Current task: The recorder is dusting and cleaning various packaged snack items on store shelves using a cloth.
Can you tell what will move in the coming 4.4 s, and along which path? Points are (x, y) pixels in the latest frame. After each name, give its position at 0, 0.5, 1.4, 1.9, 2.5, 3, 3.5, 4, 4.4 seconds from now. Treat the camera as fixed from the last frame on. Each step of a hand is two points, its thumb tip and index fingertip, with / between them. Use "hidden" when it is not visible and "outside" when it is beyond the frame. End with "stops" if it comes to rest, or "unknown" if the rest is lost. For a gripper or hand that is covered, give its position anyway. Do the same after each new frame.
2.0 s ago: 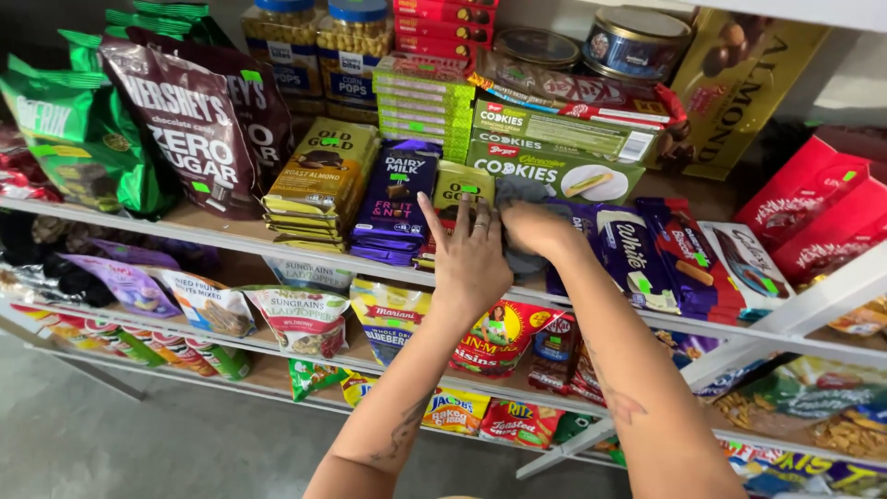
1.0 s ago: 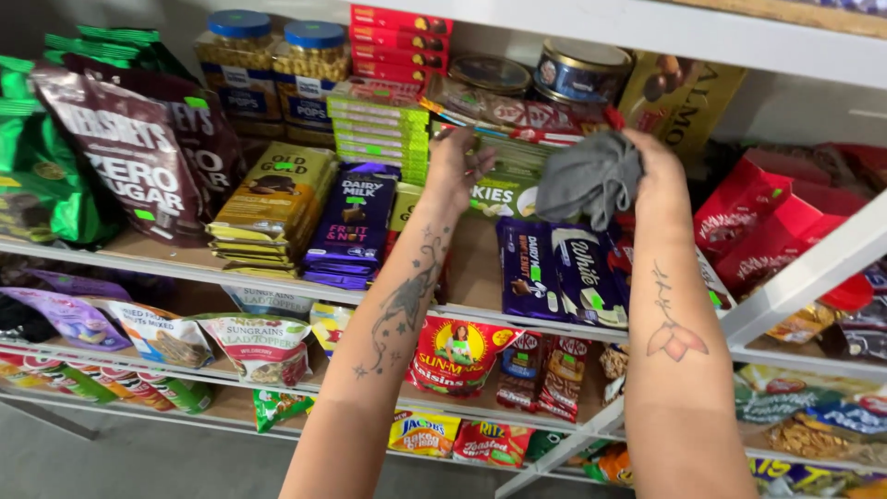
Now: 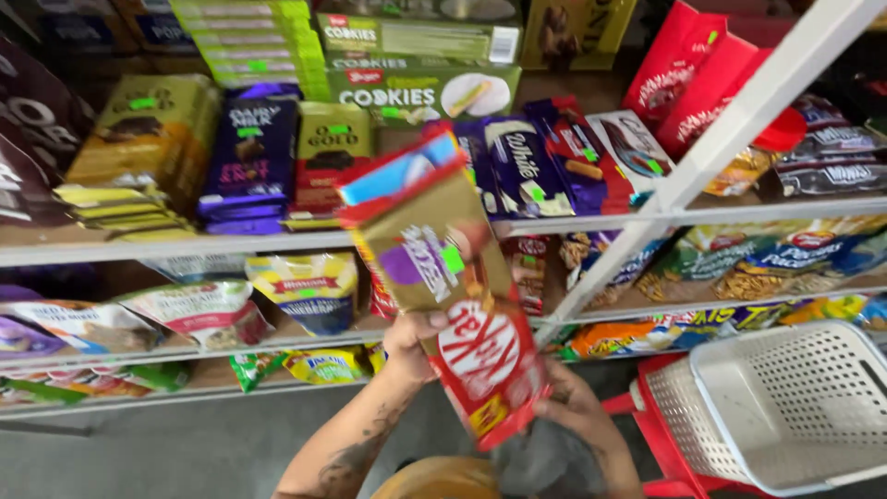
grey cleaning cloth: (543, 464) (601, 476) (570, 356) (624, 301) (614, 283) (606, 241) (551, 254) (522, 154) (511, 135)
bunch of KitKat multipacks: (446, 284) (543, 392) (513, 299) (520, 290) stops
left hand: (432, 326)/(447, 291) (526, 365)/(530, 363) (525, 321)/(515, 316) (628, 105)/(594, 83) (623, 133)/(578, 99) (519, 217)/(502, 172) (439, 200)/(431, 205) (412, 65)/(402, 13) (410, 53)/(387, 26)
right hand: (538, 405)/(523, 372) (568, 425)/(556, 384) (538, 321)/(532, 318) (613, 244)/(614, 194) (600, 231)/(599, 193) (568, 177)/(584, 177) (504, 200)/(495, 196) (495, 78)/outside (494, 68)/(489, 20)

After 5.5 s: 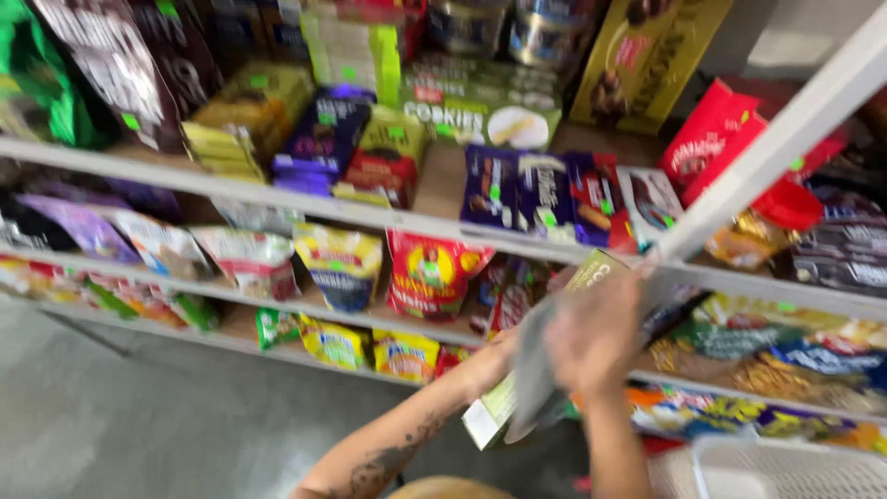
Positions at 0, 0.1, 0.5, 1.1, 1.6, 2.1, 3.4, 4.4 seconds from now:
grey cleaning cloth: (543, 360) (607, 313) (543, 396) (533, 376) (519, 423) (539, 366) (563, 112) (493, 322)
green cookies box: (534, 353) (535, 413) (531, 453) (523, 404) (513, 359) (535, 310) (508, 286) (508, 286)
green cookies box: (480, 121) (480, 121) (480, 121) (480, 121) (480, 121) (480, 121) (509, 67) (456, 345)
left hand: (528, 334)/(547, 335) (536, 340)/(560, 367) (550, 377)/(564, 396) (508, 363)/(527, 389) (483, 351)/(486, 350) (502, 373)/(490, 371) (446, 62)/(468, 23) (449, 372)/(441, 342)
right hand: (602, 298)/(605, 305) (618, 282)/(659, 250) (539, 358)/(545, 343) (542, 349)/(547, 311) (529, 406)/(545, 373) (550, 361)/(549, 333) (585, 113)/(580, 61) (455, 332)/(462, 319)

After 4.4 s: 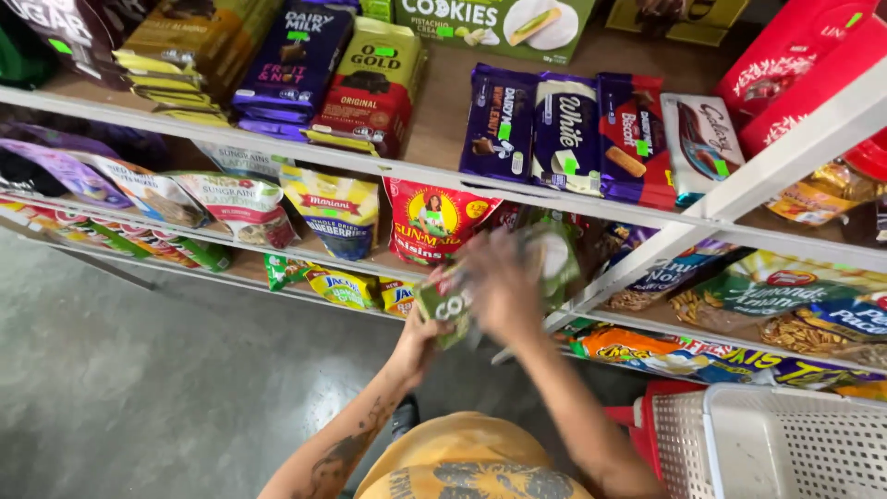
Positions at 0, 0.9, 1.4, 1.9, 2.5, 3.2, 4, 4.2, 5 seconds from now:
grey cleaning cloth: (506, 270) (586, 182) (574, 23) (639, 30) (590, 238) (556, 387) (585, 100) (582, 58) (635, 112)
green cookies box: (464, 294) (543, 260) stops
green cookies box: (499, 21) (499, 21) outside outside (588, 348) (547, 268) (574, 269) stops
left hand: (457, 326)/(447, 291) (510, 110)/(498, 110) outside outside (486, 334)/(485, 332) (523, 268)/(507, 266) outside outside (510, 20)/outside
right hand: (463, 283)/(470, 267) (555, 157)/(582, 154) (565, 17)/outside outside (632, 392)/(755, 414) (533, 357)/(571, 292) (574, 55)/(589, 9) (568, 19)/outside (632, 69)/outside

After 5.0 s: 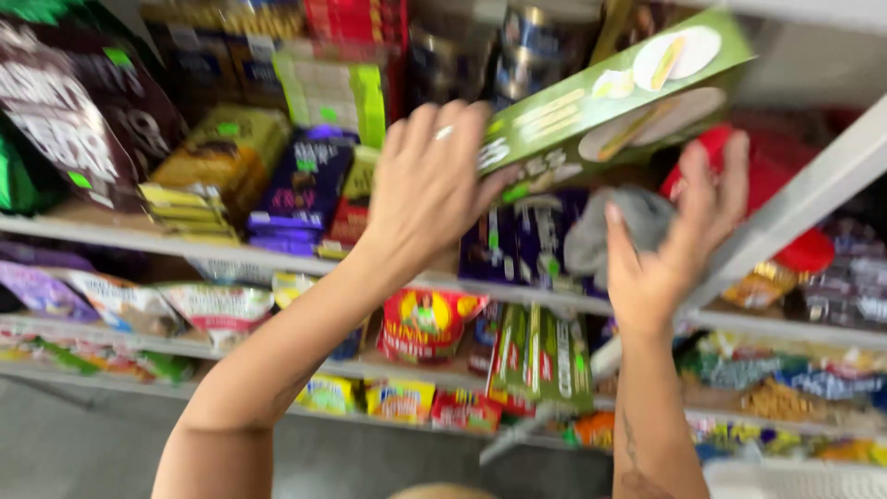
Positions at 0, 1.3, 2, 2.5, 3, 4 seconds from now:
grey cleaning cloth: (610, 233) (618, 449) (538, 177) (535, 167) (511, 180) (535, 142)
green cookies box: (603, 114) (593, 369) (569, 357) stops
left hand: (509, 166)/(479, 120) (567, 394)/(560, 373) (502, 144)/(500, 135) (501, 165)/(501, 164) (479, 163)/(477, 159) (521, 51)/(516, 32)
right hand: (601, 200)/(678, 153) (600, 409)/(603, 380) (555, 181)/(553, 169) (561, 175)/(560, 171) (513, 179)/(499, 172) (574, 74)/(550, 16)

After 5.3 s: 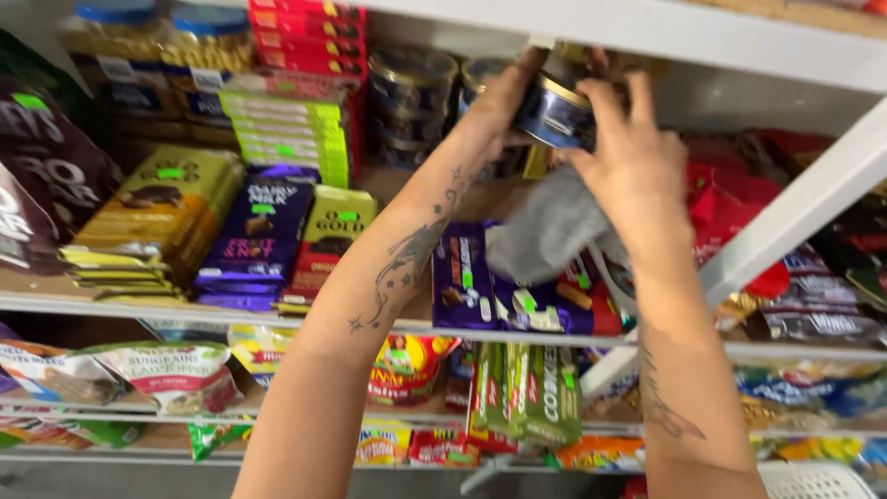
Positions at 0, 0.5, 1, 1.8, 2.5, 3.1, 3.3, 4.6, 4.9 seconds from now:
grey cleaning cloth: (547, 229) (578, 296) (501, 137) (506, 171) (587, 268) (473, 160) (468, 169) (476, 172) (476, 171)
round blue cookie tin: (561, 111) (591, 219) (581, 235) stops
round blue cookie tin: (485, 83) (485, 83) (483, 65) (484, 79) (606, 197) (640, 202) stops
round blue cookie tin: (488, 112) (488, 112) (488, 112) (488, 112) (488, 112) (478, 89) (483, 93) (465, 106) (465, 112)
round blue cookie tin: (482, 142) (482, 142) (482, 142) (482, 142) (482, 142) (473, 124) (476, 131) (458, 147) (454, 153)
left hand: (538, 55)/(540, 79) (587, 160)/(576, 175) (452, 63)/(451, 88) (471, 20)/(449, 43) (587, 157)/(591, 168) (462, 76)/(461, 105) (464, 83)/(448, 104) (459, 103)/(416, 117) (458, 100)/(438, 119)
right hand: (573, 154)/(587, 84) (596, 260)/(606, 216) (511, 93)/(505, 55) (518, 120)/(521, 61) (626, 224)/(625, 178) (486, 100)/(491, 68) (492, 133)/(492, 90) (454, 129)/(491, 105) (440, 116)/(490, 95)

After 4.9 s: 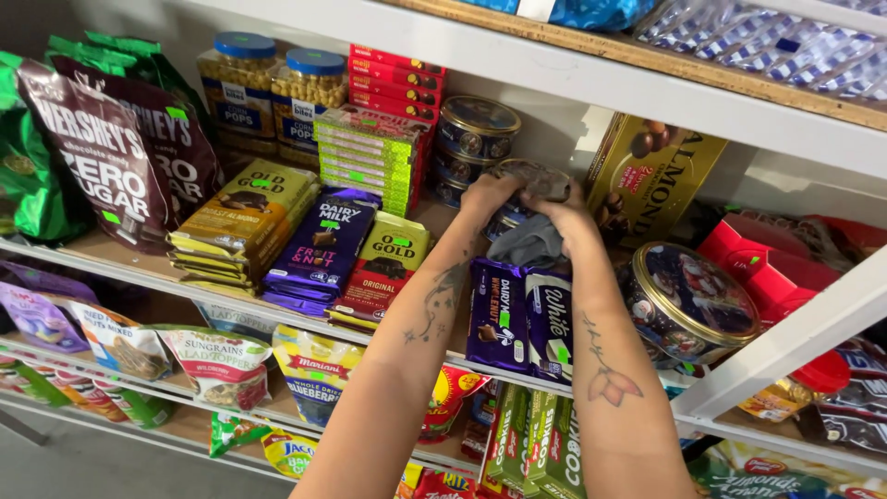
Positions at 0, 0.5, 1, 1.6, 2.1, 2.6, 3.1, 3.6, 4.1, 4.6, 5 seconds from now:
grey cleaning cloth: (529, 241) (487, 278) (438, 313) outside (460, 491) outside outside outside outside outside (466, 497)
round blue cookie tin: (527, 186) (472, 156) (418, 171) (476, 409) outside (371, 487) outside outside outside stops
round blue cookie tin: (510, 219) (461, 216) (416, 215) (361, 232) stops
left hand: (522, 174)/(500, 187) (474, 163)/(418, 179) (406, 189)/(344, 154) (428, 436)/(424, 349) outside/(404, 458) (385, 493)/(374, 430) (425, 487)/(414, 437) (429, 451)/(439, 423) (404, 433)/(442, 449) (397, 446)/(434, 458) (425, 465)/(445, 450)
right hand: (504, 188)/(553, 174) (460, 179)/(511, 146) (412, 227)/(469, 170) (688, 418)/(690, 359) (458, 438)/(494, 390) outside/(404, 458) outside/(465, 455) outside outside (481, 498)/(471, 473) (464, 455)/(460, 433)

